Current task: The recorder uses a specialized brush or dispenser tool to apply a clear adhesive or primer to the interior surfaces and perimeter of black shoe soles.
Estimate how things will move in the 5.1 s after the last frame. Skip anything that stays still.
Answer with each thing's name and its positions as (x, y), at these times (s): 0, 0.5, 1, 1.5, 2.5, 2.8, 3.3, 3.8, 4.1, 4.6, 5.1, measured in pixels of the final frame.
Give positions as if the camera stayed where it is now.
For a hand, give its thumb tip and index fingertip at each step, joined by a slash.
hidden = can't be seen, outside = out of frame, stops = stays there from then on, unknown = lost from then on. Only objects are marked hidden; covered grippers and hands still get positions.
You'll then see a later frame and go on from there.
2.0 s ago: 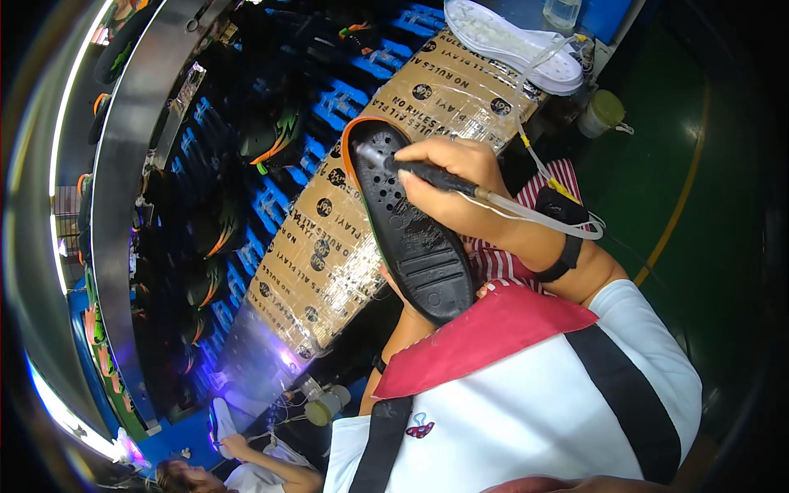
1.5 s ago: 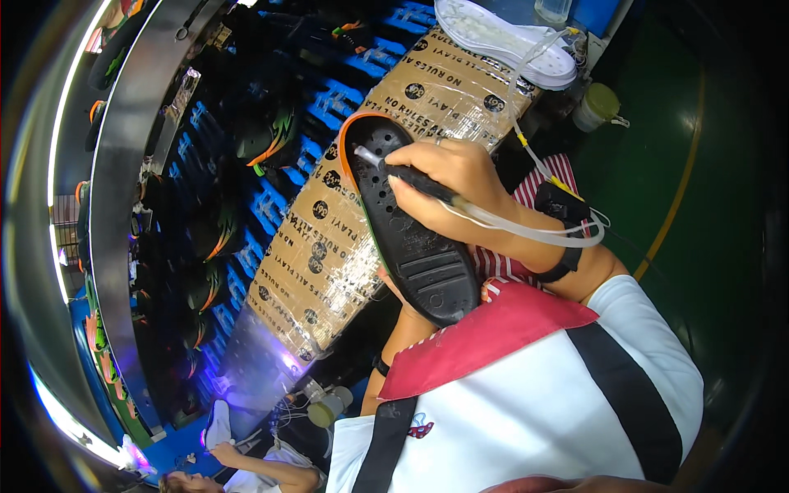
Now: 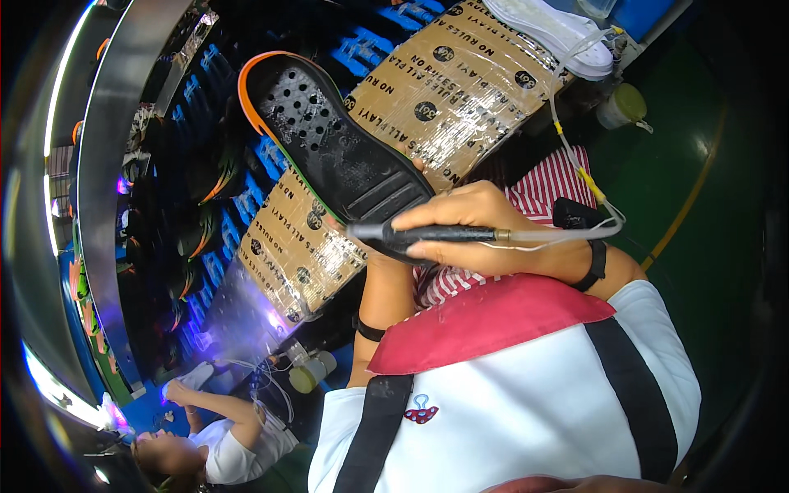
black sole with orange and green trim: hidden (316, 162) (328, 137) (428, 138) (411, 198) (399, 202) (389, 202) (408, 199) (400, 202) (332, 180) (163, 176)
black-handled glue brush with tube: (438, 233) (440, 250) (457, 256) (446, 260) (441, 267) (443, 262) (450, 268) (462, 180) (486, 144) (480, 166) (495, 160)
right hand: (418, 254)/(401, 229) (430, 272)/(411, 251) (446, 279)/(424, 256) (445, 277)/(425, 260) (435, 272)/(422, 261) (437, 273)/(421, 264) (440, 278)/(421, 264) (454, 186)/(445, 175) (460, 153)/(458, 137) (467, 174)/(463, 153) (481, 165)/(477, 148)

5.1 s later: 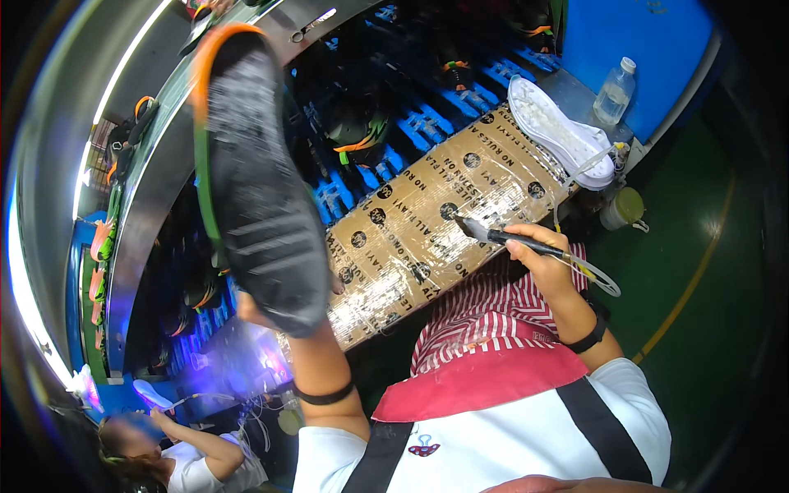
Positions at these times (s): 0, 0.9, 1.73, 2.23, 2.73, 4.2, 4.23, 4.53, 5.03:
black sole with orange and green trim: (259, 185) (117, 164) (117, 164) hidden hidden hidden hidden hidden hidden
black sole with orange and green trim: hidden (102, 247) (105, 235) (153, 287) (356, 279) (413, 260) (416, 260) (407, 257) (389, 246)
black-handled glue brush with tube: (520, 240) (507, 239) (494, 239) (515, 227) (526, 250) (442, 285) (442, 280) (442, 304) (445, 303)
left hand: (239, 284)/(261, 220) (118, 189)/(90, 207) (94, 245)/(103, 247) (178, 328)/(182, 303) (346, 319)/(364, 303) (405, 297)/(445, 276) (405, 298)/(446, 275) (397, 297)/(436, 272) (375, 291)/(413, 269)
right hand: (510, 243)/(508, 231) (502, 245)/(498, 232) (488, 242)/(486, 231) (520, 229)/(513, 218) (520, 253)/(513, 238) (433, 291)/(430, 273) (434, 287)/(432, 268) (433, 308)/(431, 290) (435, 309)/(430, 290)

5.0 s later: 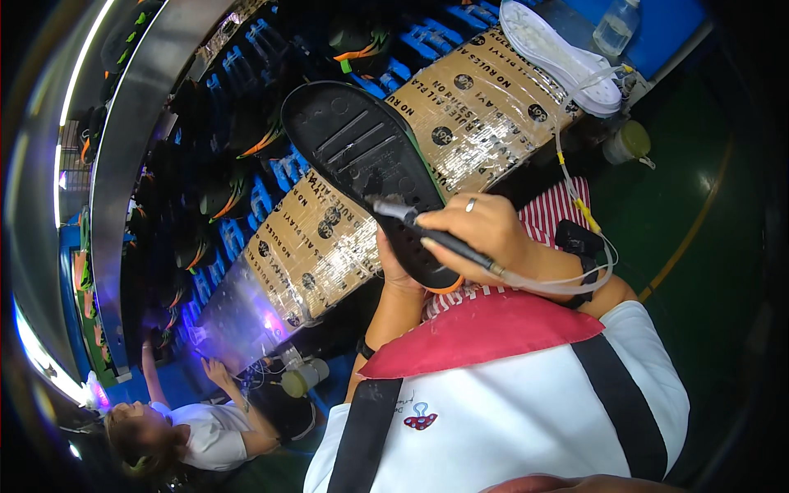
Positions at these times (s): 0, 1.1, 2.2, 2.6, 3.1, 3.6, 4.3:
black sole with orange and green trim: (376, 179) (352, 174) (339, 155) (436, 155) (447, 188) (439, 180) (379, 206)
black-handled glue brush with tube: (446, 238) (444, 246) (450, 262) (453, 271) (469, 275) (455, 263) (482, 199)
left hand: (364, 230)/(405, 202) (355, 223)/(407, 183) (322, 221)/(373, 176) (367, 198)/(397, 180) (401, 196)/(420, 194) (389, 188)/(410, 192) (338, 235)/(384, 200)
right hand: (434, 246)/(428, 224) (429, 263)/(424, 242) (441, 281)/(426, 260) (448, 283)/(434, 267) (460, 286)/(445, 277) (452, 279)/(439, 264) (473, 212)/(463, 194)

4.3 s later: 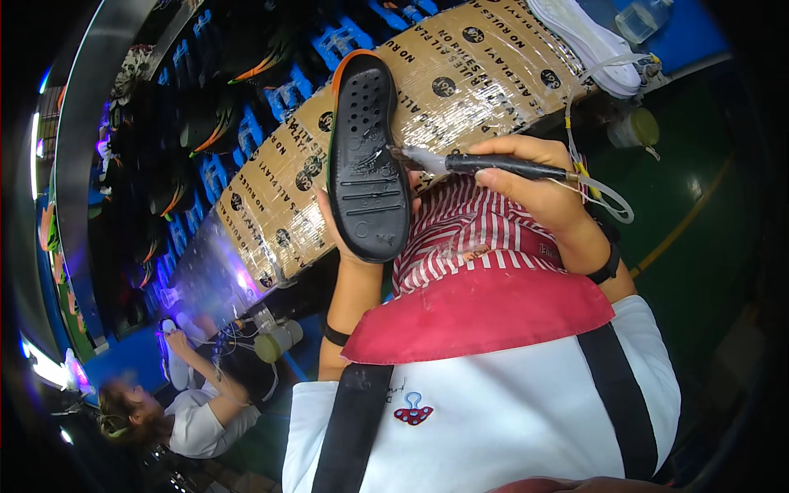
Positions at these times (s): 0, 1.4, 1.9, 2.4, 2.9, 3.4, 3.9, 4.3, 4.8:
black sole with orange and green trim: (367, 158) hidden hidden (354, 122) (300, 127) (338, 111) (419, 124) (425, 161) (409, 178)
black-handled glue brush with tube: (493, 164) (432, 169) (428, 175) (414, 235) (432, 242) (440, 258) (449, 253) (445, 256) (443, 250)
right hand: (481, 177)/(471, 155) (414, 176)/(419, 160) (408, 184)/(413, 161) (399, 242)/(389, 220) (413, 264)/(398, 238) (429, 278)/(411, 258) (435, 270)/(416, 251) (432, 269)/(420, 254) (434, 259)/(418, 246)

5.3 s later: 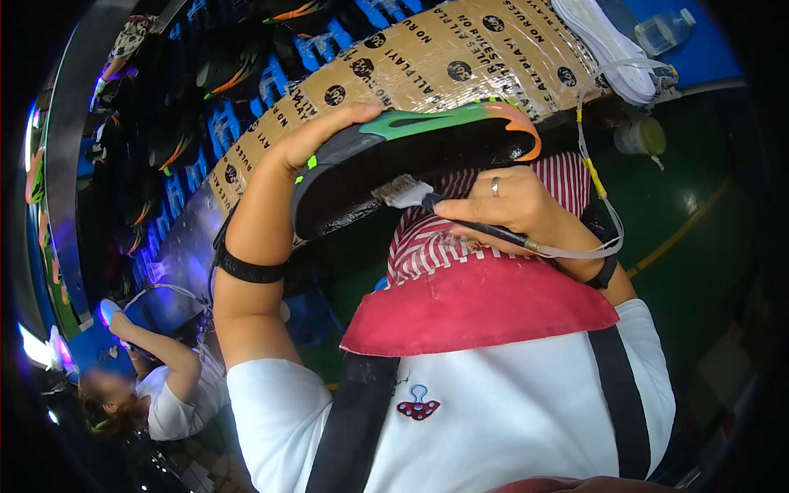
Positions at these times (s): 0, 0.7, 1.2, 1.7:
black sole with orange and green trim: (413, 158) (429, 140) (405, 148) (357, 118)
black-handled glue brush with tube: (471, 221) (498, 147) (503, 131) (515, 139)
left hand: (371, 102)/(388, 123) (365, 119)/(399, 122) (341, 130)/(388, 116) (251, 169)/(287, 126)
right hand: (457, 232)/(445, 217) (476, 152)/(470, 141) (484, 141)/(487, 118) (501, 145)/(499, 125)

